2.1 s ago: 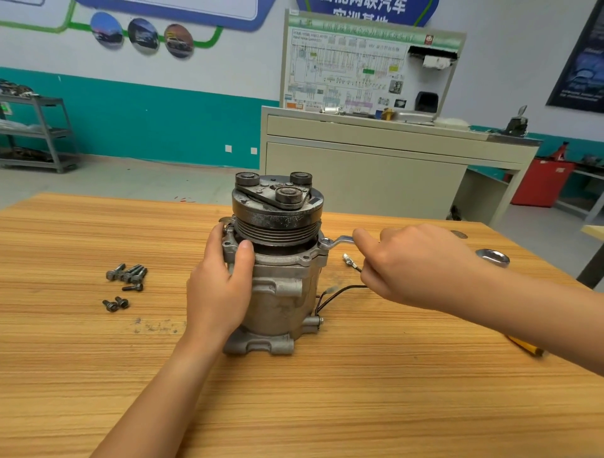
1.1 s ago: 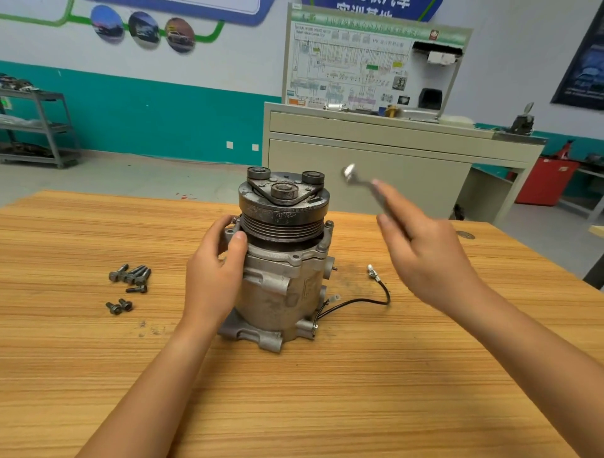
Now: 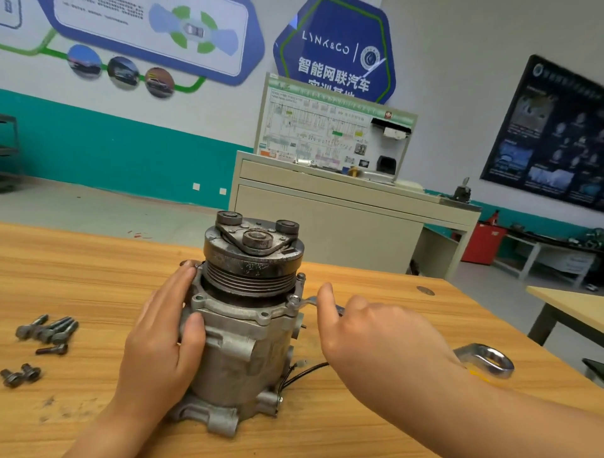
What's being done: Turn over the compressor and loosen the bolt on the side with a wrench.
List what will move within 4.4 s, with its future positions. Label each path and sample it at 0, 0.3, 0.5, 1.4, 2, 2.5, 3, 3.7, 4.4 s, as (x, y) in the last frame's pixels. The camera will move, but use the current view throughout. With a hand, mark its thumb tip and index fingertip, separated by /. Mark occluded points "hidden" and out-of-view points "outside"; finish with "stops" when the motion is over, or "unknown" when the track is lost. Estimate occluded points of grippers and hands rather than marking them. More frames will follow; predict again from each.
offset ring wrench: (312, 301) (318, 297) (312, 287) (317, 300) (313, 299) (302, 278) (330, 304) (318, 288) (342, 299)
left hand: (194, 308)/(192, 263) (196, 309)/(197, 265) (196, 306)/(200, 264) (194, 310)/(194, 267) (192, 314)/(184, 271) stops
right hand: (341, 319)/(307, 269) (356, 312)/(311, 263) (340, 284)/(312, 262) (354, 317)/(320, 276) (349, 317)/(311, 267) (312, 274)/(301, 264) (342, 314)/(318, 266) (352, 288)/(314, 261) (355, 313)/(335, 268)

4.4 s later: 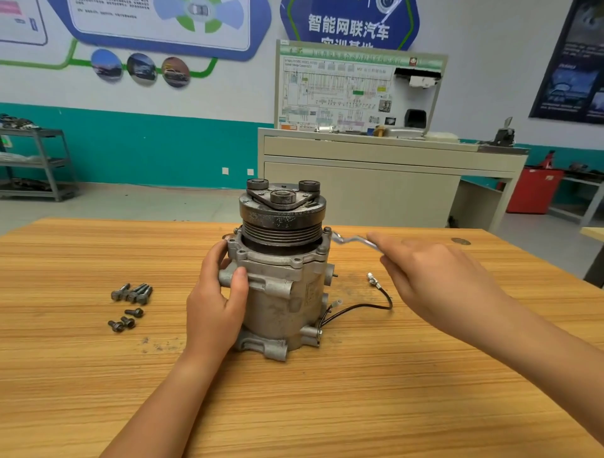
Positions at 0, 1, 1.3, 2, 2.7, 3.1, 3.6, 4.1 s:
offset ring wrench: (362, 241) (337, 232) (384, 179) (333, 247) (385, 211) (349, 246) (343, 240) (338, 223)
right hand: (375, 251)/(354, 215) (368, 232)/(352, 226) (372, 203)/(366, 189) (366, 264)/(339, 217) (384, 232)/(375, 214) (364, 253)/(338, 227) (367, 249)/(337, 220) (349, 217)/(340, 208)

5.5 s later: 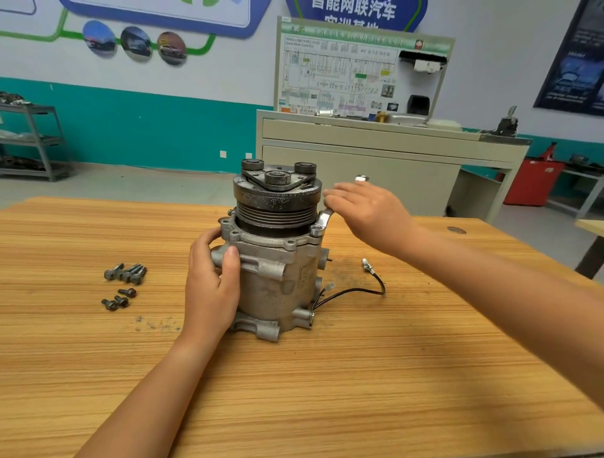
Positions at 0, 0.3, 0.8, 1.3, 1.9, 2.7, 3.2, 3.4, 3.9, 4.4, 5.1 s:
offset ring wrench: (327, 214) (388, 157) (336, 228) (335, 227) (332, 225) (333, 226) (323, 216) (336, 204) (340, 229) (330, 228) (374, 171)
right hand: (346, 210)/(333, 203) (376, 183)/(377, 137) (374, 241)/(334, 196) (372, 239)/(343, 204) (380, 233)/(329, 193) (360, 233)/(337, 215) (350, 208)/(331, 203) (345, 207)/(333, 184) (374, 244)/(340, 197) (361, 244)/(336, 220) (365, 187)/(364, 151)

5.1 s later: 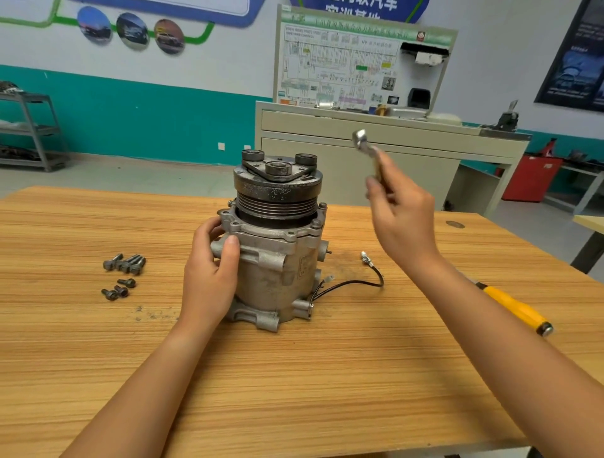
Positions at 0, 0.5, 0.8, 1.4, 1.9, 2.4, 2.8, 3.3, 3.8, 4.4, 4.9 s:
offset ring wrench: (376, 162) (336, 220) (330, 216) (329, 219) (328, 218) (331, 214) (333, 218) (327, 210) (372, 191) (344, 221) (338, 218)
right hand: (367, 179)/(366, 142) (366, 234)/(343, 208) (362, 222)/(347, 229) (370, 227)/(329, 183) (366, 220)/(327, 191) (368, 211)/(337, 196) (340, 221)/(321, 197) (352, 210)/(342, 201) (370, 198)/(354, 176) (353, 228)/(332, 203) (371, 228)/(338, 189)

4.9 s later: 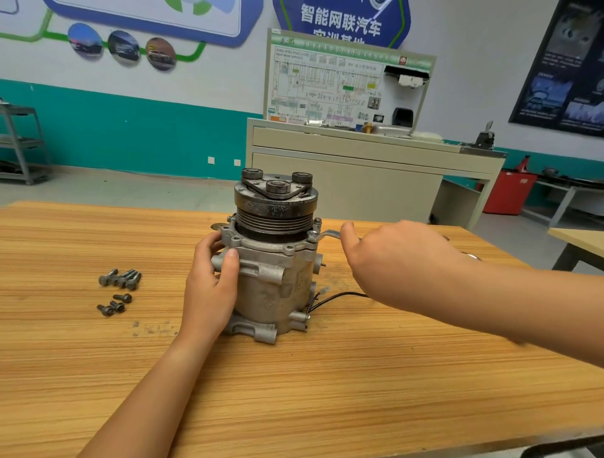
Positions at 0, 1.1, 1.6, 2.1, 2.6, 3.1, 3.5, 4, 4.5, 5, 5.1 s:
offset ring wrench: (333, 233) (348, 230) (340, 237) (331, 232) (333, 221) (377, 172) (343, 238) (334, 235) (335, 232) (330, 232) (330, 231)
right hand: (364, 242)/(333, 206) (363, 251)/(344, 210) (369, 250)/(341, 213) (374, 239)/(331, 200) (373, 220)/(341, 205) (373, 195)/(371, 157) (359, 245)/(336, 212) (377, 253)/(337, 211) (358, 242)/(331, 209) (379, 237)/(326, 205) (374, 231)/(322, 203)

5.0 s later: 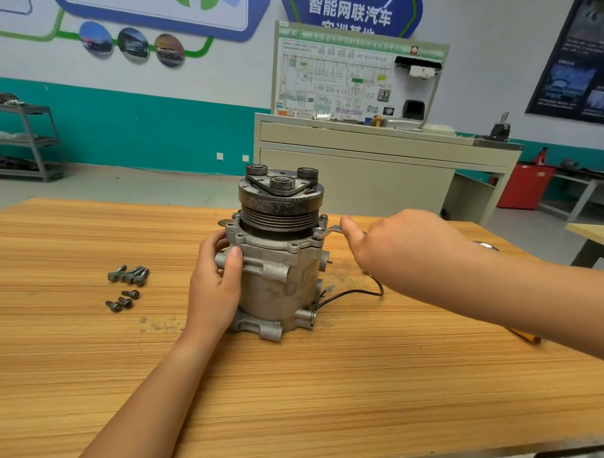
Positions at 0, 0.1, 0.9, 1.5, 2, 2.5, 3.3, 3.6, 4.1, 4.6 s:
offset ring wrench: (336, 229) (335, 228) (334, 210) (344, 231) (340, 227) (336, 212) (340, 229) (335, 228) (336, 219) (379, 185)
right hand: (386, 234)/(331, 201) (381, 228)/(328, 199) (348, 209)/(337, 197) (368, 242)/(343, 210) (353, 234)/(336, 211) (346, 217)/(337, 202) (378, 245)/(348, 218) (368, 240)/(352, 232) (378, 208)/(328, 194) (367, 200)/(363, 182)

